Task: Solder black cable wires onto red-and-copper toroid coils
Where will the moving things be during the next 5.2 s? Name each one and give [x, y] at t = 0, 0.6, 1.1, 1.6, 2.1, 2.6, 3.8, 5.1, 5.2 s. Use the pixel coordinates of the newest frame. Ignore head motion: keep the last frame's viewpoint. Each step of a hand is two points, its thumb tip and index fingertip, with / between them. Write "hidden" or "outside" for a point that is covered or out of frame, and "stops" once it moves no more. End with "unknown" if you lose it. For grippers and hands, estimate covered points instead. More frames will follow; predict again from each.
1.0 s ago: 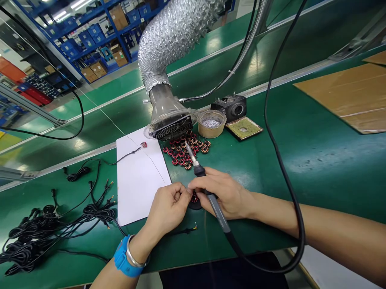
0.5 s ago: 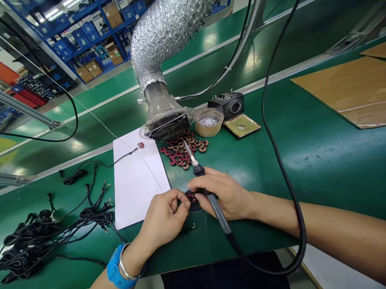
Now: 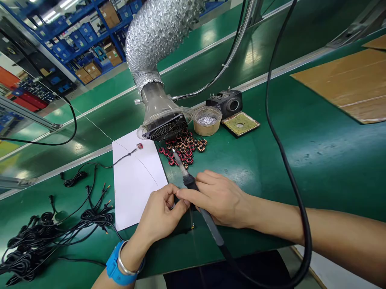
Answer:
soldering iron: [201, 206] [203, 204] [212, 194] [209, 199] [215, 201] [200, 204] [202, 199] [202, 203] [204, 198]
thin silver solder wire: [115, 141] [117, 139] [134, 122] [132, 124] [117, 135] [106, 127] [107, 127] [102, 130] [102, 132]
left hand: [187, 199]/[181, 204] [186, 194]/[185, 202] [188, 207]/[191, 204] [190, 215]/[189, 208] [183, 213]/[180, 214] [172, 201]/[179, 199] [174, 205]/[179, 203] [171, 197]/[173, 204] [174, 199]/[174, 207]
right hand: [193, 197]/[179, 193] [192, 198]/[182, 197] [203, 193]/[190, 185] [201, 195]/[189, 189] [203, 199]/[192, 193] [189, 203]/[179, 203] [180, 200]/[177, 196] [182, 205]/[181, 202] [184, 202]/[180, 196]

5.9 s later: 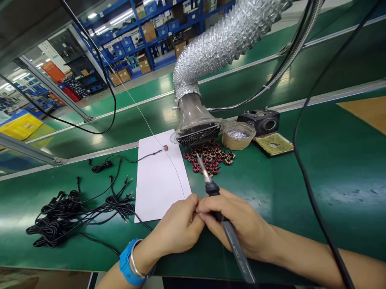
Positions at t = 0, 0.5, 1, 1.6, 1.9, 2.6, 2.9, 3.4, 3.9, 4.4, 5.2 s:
soldering iron: [226, 222] [235, 217] [240, 212] [307, 226] [304, 225] [297, 234] [295, 247] [301, 245] [237, 217] [235, 222] [243, 229]
black cable: [142, 222] [143, 222] [143, 220] [144, 220] [145, 220] [147, 218] [147, 218] [148, 217] [148, 219] stops
thin silver solder wire: [150, 129] [135, 138] [139, 138] [144, 141] [145, 142] [147, 144] [147, 144] [148, 146] [147, 144] stops
left hand: [202, 214]/[205, 217] [203, 210]/[204, 214] [202, 208]/[202, 211] [206, 205]/[205, 210] [207, 205]/[206, 211] [207, 205]/[206, 211] [208, 205]/[208, 211] [209, 205]/[207, 211] [210, 205]/[208, 214] [209, 208]/[209, 218] [213, 211]/[210, 216]
right hand: [207, 213]/[203, 214] [216, 206]/[207, 209] [224, 207]/[212, 205] [262, 214]/[254, 208] [257, 211]/[250, 206] [258, 222]/[247, 213] [256, 233]/[242, 219] [263, 231]/[250, 216] [223, 206]/[210, 207] [222, 210]/[207, 207] [227, 214]/[211, 213]

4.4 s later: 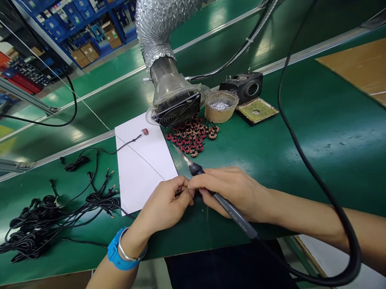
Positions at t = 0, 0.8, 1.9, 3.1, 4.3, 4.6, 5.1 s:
soldering iron: [220, 199] [227, 206] [302, 217] [308, 216] [229, 199] [232, 198] [231, 202]
left hand: [193, 189]/[194, 199] [197, 192]/[195, 197] [198, 189]/[196, 198] [198, 190]/[196, 199] [196, 187]/[197, 200] [197, 188]/[197, 199] [201, 185]/[196, 193]
right hand: [206, 189]/[190, 189] [210, 194]/[195, 196] [256, 212]/[240, 203] [265, 208]/[252, 189] [208, 188]/[195, 184] [209, 191]/[197, 180] [214, 189]/[199, 186]

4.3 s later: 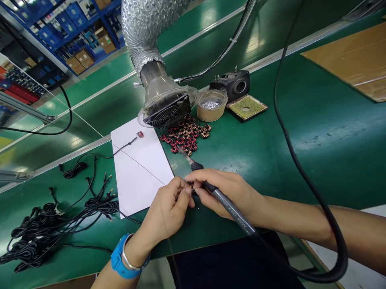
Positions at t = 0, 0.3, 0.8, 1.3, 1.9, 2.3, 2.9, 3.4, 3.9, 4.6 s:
soldering iron: [220, 196] [222, 195] [222, 198] [291, 191] [290, 196] [291, 201] [293, 200] [300, 194] [263, 118] [216, 189]
black cable: [132, 220] [132, 218] [132, 214] [135, 211] [138, 210] [138, 211] [139, 210] [137, 212] [132, 216] [131, 218]
left hand: [190, 187]/[192, 199] [191, 187]/[192, 197] [195, 184]/[191, 192] [195, 180]/[192, 187] [195, 181]/[193, 189] [196, 182]/[194, 190] [196, 181]/[193, 189] [194, 181]/[191, 188] [194, 188]/[189, 189] [194, 195]/[192, 184]
right hand: [201, 187]/[187, 184] [201, 189]/[189, 179] [206, 187]/[192, 185] [247, 188]/[236, 180] [245, 193]/[236, 186] [249, 196]/[237, 187] [251, 197]/[240, 188] [256, 188]/[244, 179] [241, 114]/[236, 98] [203, 185]/[196, 185]

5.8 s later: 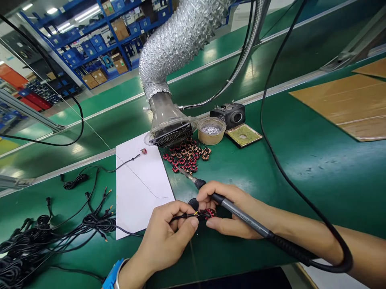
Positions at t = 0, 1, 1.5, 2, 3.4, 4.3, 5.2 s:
soldering iron: [232, 208] [230, 199] [229, 200] [231, 206] stops
red-and-copper toroid coil: [209, 214] [211, 214] [211, 218] [214, 217] [219, 214] stops
left hand: [196, 216]/[195, 220] [199, 219]/[202, 226] [198, 222]/[202, 227] [201, 223]/[206, 221] [200, 223]/[205, 224] [199, 223]/[205, 227] [199, 222]/[201, 222]
right hand: [211, 222]/[202, 204] [209, 215]/[201, 200] [209, 218]/[200, 200] [207, 215]/[199, 204] [212, 219]/[198, 203] [215, 220]/[195, 204] [213, 224]/[196, 204]

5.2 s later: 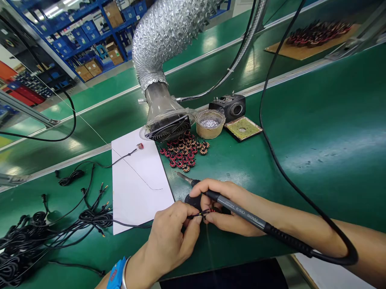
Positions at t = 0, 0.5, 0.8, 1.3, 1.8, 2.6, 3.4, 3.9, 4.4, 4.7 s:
soldering iron: [228, 204] [231, 201] [230, 202] [227, 202] [228, 205] [233, 210] [234, 218] [209, 202] [184, 185] [134, 164]
red-and-copper toroid coil: [216, 210] [213, 207] [211, 206] [208, 208] [209, 208] hidden hidden hidden hidden hidden
black cable: [131, 226] [131, 227] [131, 227] [130, 229] [129, 232] [129, 237] [151, 229] [102, 227] [47, 225] [78, 178]
thin silver solder wire: [109, 146] [109, 146] [109, 146] [109, 146] [109, 146] [109, 146] [107, 143] [98, 150] [34, 132] [34, 132]
left hand: [196, 217]/[198, 217] [193, 215]/[195, 214] [195, 217]/[198, 216] [193, 215]/[198, 211] [193, 215]/[196, 214] [195, 216]/[195, 215] [160, 194]/[164, 188] [93, 219]/[103, 204] outside [22, 199]/[21, 195]
right hand: [209, 218]/[193, 199] [205, 214]/[193, 194] [205, 210]/[192, 191] [210, 218]/[194, 196] [205, 215]/[193, 196] [208, 209]/[201, 206] [213, 209]/[199, 216] unknown

